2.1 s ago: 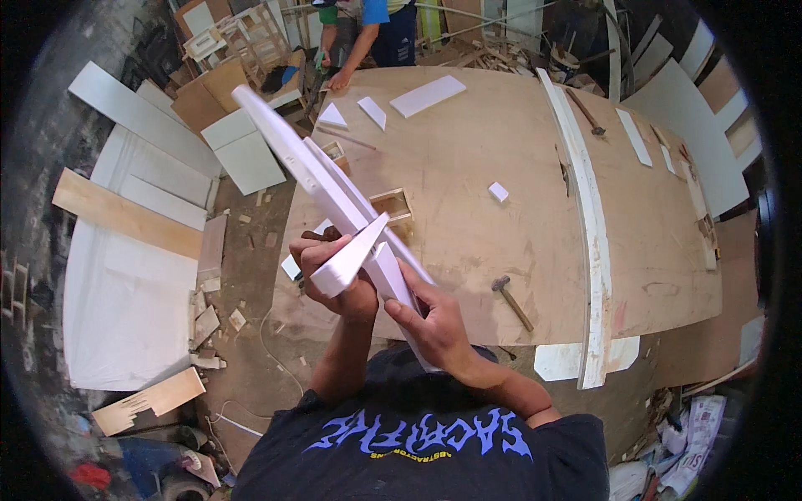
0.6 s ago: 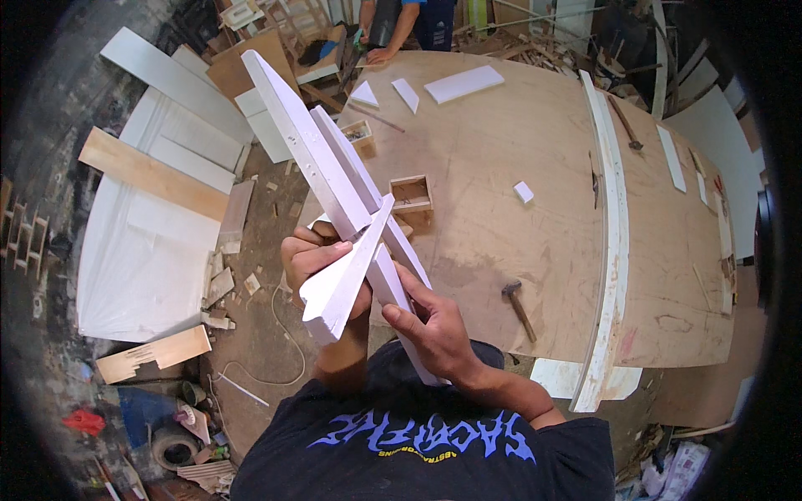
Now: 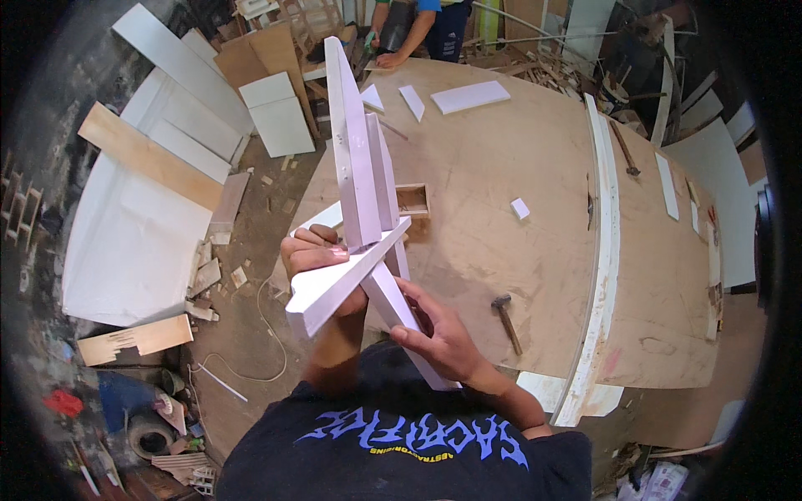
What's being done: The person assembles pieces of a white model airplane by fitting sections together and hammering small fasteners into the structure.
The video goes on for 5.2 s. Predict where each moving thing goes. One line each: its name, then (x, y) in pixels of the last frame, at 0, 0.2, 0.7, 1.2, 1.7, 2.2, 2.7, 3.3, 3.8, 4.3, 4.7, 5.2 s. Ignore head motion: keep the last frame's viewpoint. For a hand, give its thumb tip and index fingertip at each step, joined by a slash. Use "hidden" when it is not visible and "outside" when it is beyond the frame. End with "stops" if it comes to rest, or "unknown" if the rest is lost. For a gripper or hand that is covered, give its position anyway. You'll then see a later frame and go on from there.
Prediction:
white model airplane: (361, 261) (357, 252) (363, 240) (403, 245) (406, 239) (404, 240) (411, 231) (433, 222) (439, 226) (436, 221) (439, 220) (437, 235)
white tapered wing piece: (401, 319) (399, 309) (382, 315) (400, 323) (404, 320) (402, 320) (400, 317) (400, 294) (396, 294) (391, 291) (399, 291) (407, 301)
left hand: (335, 270)/(339, 250) (311, 292)/(339, 243) (306, 259)/(341, 233) (310, 265)/(378, 235) (339, 266)/(372, 212) (300, 248)/(362, 214) (351, 211)/(380, 172) (407, 301)/(412, 272) (396, 298)/(409, 274) (389, 294)/(411, 271) (400, 289)/(418, 272) (405, 301)/(420, 290)
right hand: (388, 331)/(395, 280) (382, 315)/(394, 267) (387, 320)/(404, 266) (466, 117)/(441, 119) (445, 124)/(434, 136) (423, 136)/(433, 135) (469, 150)/(459, 152) (495, 137)/(497, 134) (502, 137)/(512, 140) (500, 130)/(505, 135) (498, 127)/(511, 135) (494, 141)/(506, 149)

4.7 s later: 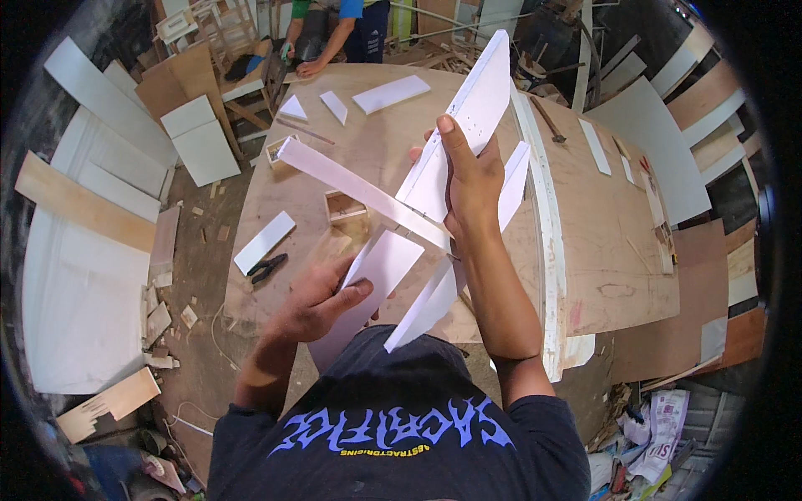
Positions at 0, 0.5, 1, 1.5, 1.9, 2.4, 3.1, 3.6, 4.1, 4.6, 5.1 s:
white model airplane: (395, 210) (395, 225) (394, 236) (389, 251) (384, 248) (385, 255) (361, 272) (362, 280) (389, 250) (372, 314) (356, 338)
white tapered wing piece: (367, 288) (378, 296) (381, 304) (384, 316) (378, 313) (384, 317) (374, 330) (356, 335) hidden hidden hidden
left hand: (369, 286)/(381, 267) (377, 295)/(386, 283) (381, 306)/(386, 292) (380, 322)/(386, 304) (379, 313)/(384, 297) (388, 321)/(390, 303) (377, 333)/(380, 314) (367, 338)/(375, 302) (395, 297)/(391, 268) (405, 340)/(397, 325) (394, 344)/(384, 329)
right hand: (443, 114)/(452, 121) (440, 127)/(448, 135) (443, 136)/(451, 142) (436, 148)/(457, 148) (436, 145)/(450, 143) (433, 148)/(450, 151) (404, 162)/(428, 144) (432, 179)/(394, 166) (416, 156)/(427, 145) (366, 247)/(365, 222) (331, 295)/(345, 264)

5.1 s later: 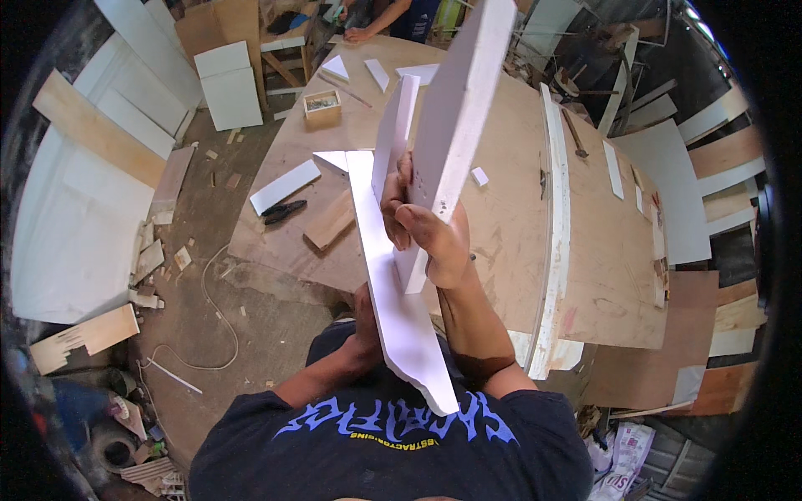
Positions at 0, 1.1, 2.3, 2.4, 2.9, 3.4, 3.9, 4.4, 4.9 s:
white model airplane: (388, 276) (388, 221) (435, 157) (454, 140) (459, 146) (427, 167) (379, 202) (391, 201) (414, 209)
white tapered wing piece: hidden (382, 288) (385, 236) (413, 223) (440, 239) (455, 240) (425, 240) (391, 240) (403, 243)
left hand: (414, 296)/(406, 280) (403, 265)/(415, 233) (440, 187)/(430, 173) (448, 178)/(441, 168) (432, 167)/(430, 144) (408, 185)/(400, 171) (362, 129)/(373, 117) (379, 117)/(388, 112) (444, 149)/(430, 127)
right hand: (394, 211)/(407, 188) (412, 110)/(432, 111) (475, 95)/(458, 89) (491, 97)/(471, 95) (481, 101)/(443, 104) (438, 227)/(433, 195) (390, 252)/(397, 206) (384, 246)/(398, 211) (377, 245)/(397, 213)

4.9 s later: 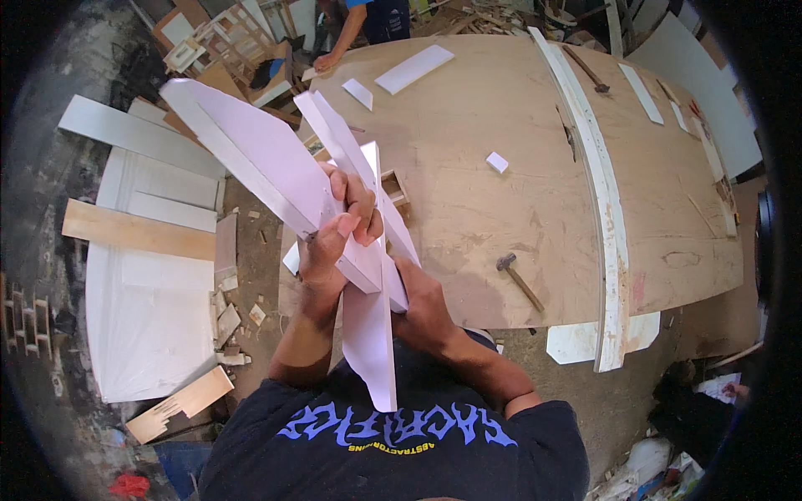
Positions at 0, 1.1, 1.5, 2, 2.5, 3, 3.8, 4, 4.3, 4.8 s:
white model airplane: (376, 269) (437, 293) (452, 286) (448, 282) (406, 297) (393, 306) (357, 288) (363, 300) (368, 303) (361, 312)
white tapered wing piece: (397, 291) (447, 317) (459, 309) (457, 299) (437, 330) (418, 356) (323, 334) (333, 333) (323, 342) (296, 361)
left hand: (343, 223)/(338, 191) (412, 286)/(388, 246) (433, 277)/(410, 236) (431, 251)/(406, 216) (358, 289)/(349, 266) (365, 298)/(395, 283) (360, 299)/(375, 303) (372, 303)/(381, 301) (377, 323)/(378, 305) (355, 378)/(342, 347)
right hand: (371, 300)/(381, 263) (430, 323)/(436, 294) (442, 312)/(448, 287) (435, 306)/(440, 276) (418, 311)/(412, 286) (402, 325)/(399, 307) (396, 406)/(379, 388) (414, 371)/(390, 340) (414, 362)/(402, 339) (409, 369)/(391, 343)

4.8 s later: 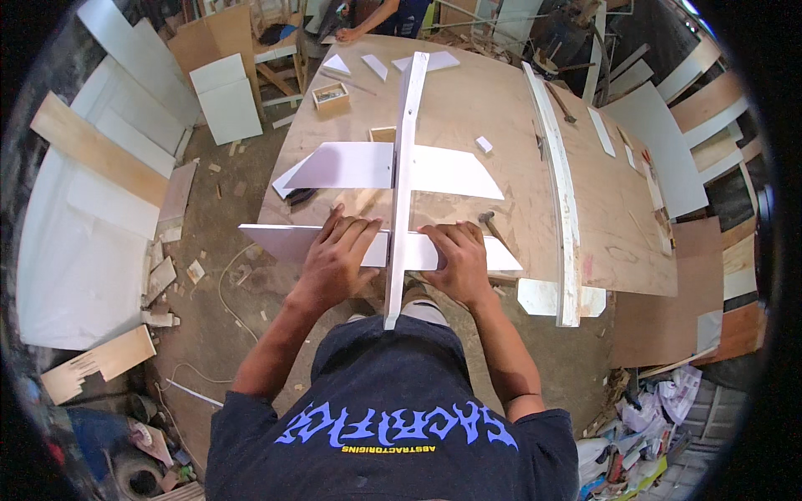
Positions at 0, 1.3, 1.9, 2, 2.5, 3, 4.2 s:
white model airplane: (402, 194) (437, 205) (456, 160) (456, 154) (466, 134) (463, 139) (458, 139)
white tapered wing piece: (313, 244) (344, 252) (372, 198) (372, 192) (378, 164) (414, 184) (427, 181)
left hand: (377, 270)/(378, 225) (419, 269)/(428, 234) (443, 222)/(453, 183) (444, 216)/(452, 178) (435, 186)/(450, 132) (429, 179)/(438, 162) (444, 204)/(440, 165)
right hand: (427, 269)/(424, 229) (439, 250)/(445, 235) (459, 205)/(463, 186) (458, 199)/(463, 180) (469, 168)/(472, 151) (465, 173)/(468, 151) (476, 174)/(473, 155)

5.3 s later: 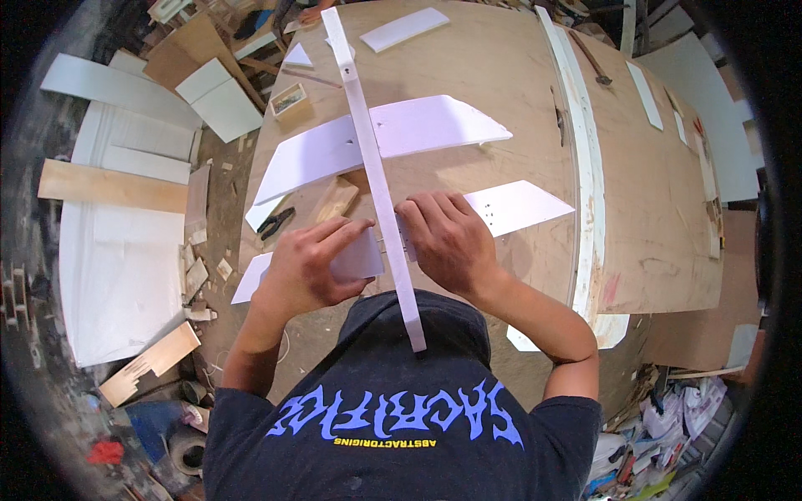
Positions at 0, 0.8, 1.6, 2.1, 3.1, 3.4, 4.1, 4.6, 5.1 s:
white model airplane: (378, 185) (381, 182) (372, 174) (362, 171) (363, 178) (362, 184) (347, 209) (335, 219) (321, 206)
white tapered wing piece: (332, 263) (328, 258) (319, 262) (312, 265) (316, 274) (315, 282) (306, 312) (303, 321) (283, 305)
left hand: (363, 279)/(370, 224) (355, 273)/(371, 216) (355, 279)/(359, 221) (345, 280)/(350, 218) (343, 295)/(358, 220) (347, 301)/(353, 229) (348, 327)/(340, 266) (344, 334)/(336, 277) (324, 318)/(316, 260)
right hand: (413, 224)/(410, 212) (409, 224)/(413, 212) (397, 227)/(403, 215) (396, 230)/(400, 216) (396, 235)/(401, 223) (396, 243)/(400, 231) (385, 268)/(391, 256) (369, 280)/(382, 270) (355, 264)/(356, 248)

